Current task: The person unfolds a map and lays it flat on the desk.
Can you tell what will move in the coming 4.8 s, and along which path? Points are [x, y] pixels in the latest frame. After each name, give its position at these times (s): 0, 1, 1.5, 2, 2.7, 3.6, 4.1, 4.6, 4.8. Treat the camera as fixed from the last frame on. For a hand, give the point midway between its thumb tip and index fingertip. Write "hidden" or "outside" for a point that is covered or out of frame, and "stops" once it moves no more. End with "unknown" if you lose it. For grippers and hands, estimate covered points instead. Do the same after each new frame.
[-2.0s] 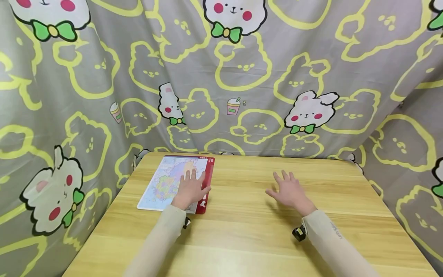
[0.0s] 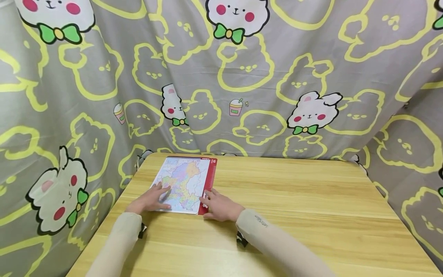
colorful map with red border: [183, 183] [184, 182] [187, 184] [193, 186] [205, 190] [220, 193] [229, 196] [236, 198] [239, 200]
right hand: [200, 210] [192, 212] [195, 213] [202, 216] [214, 220] unknown

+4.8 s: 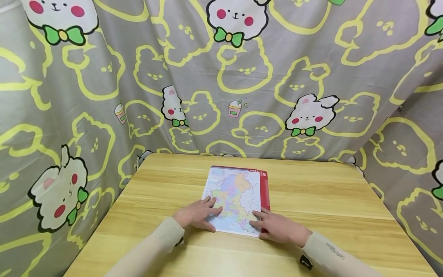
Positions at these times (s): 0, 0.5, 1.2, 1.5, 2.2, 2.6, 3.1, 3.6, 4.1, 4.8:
right hand: [254, 232] [260, 234] [259, 232] [260, 231] [265, 225] [266, 222] [269, 216] [271, 212] [271, 210] [249, 223]

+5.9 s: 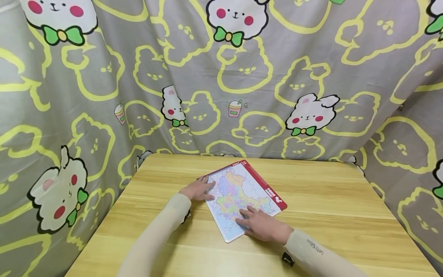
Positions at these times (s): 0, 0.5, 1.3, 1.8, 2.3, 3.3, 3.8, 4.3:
left hand: [215, 191] [214, 194] [213, 198] [214, 200] [214, 202] [216, 198] stops
right hand: [240, 229] [242, 228] [248, 225] [252, 223] [256, 219] [256, 220] [248, 230] unknown

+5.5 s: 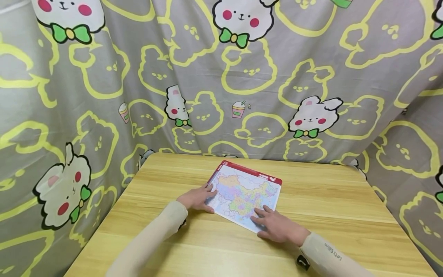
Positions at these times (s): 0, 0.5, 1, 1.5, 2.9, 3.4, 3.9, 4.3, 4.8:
left hand: [216, 203] [217, 206] [219, 209] [222, 212] [229, 219] [233, 222] [237, 225] [241, 227] [244, 228]
right hand: [254, 228] [259, 224] [263, 219] [267, 216] [271, 209] [273, 206] [276, 202] [277, 200] [279, 198]

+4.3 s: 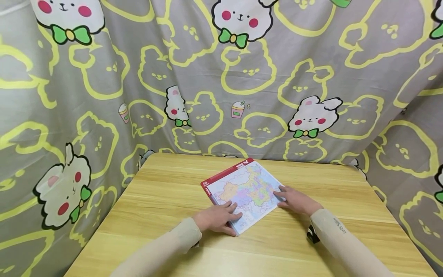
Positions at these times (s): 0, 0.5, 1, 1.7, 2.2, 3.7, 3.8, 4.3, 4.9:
left hand: [240, 227] [244, 227] [228, 206] [219, 196] [220, 198] [219, 204] stops
right hand: [277, 200] [278, 198] [271, 207] [256, 220] [250, 224] [255, 223] [255, 223] stops

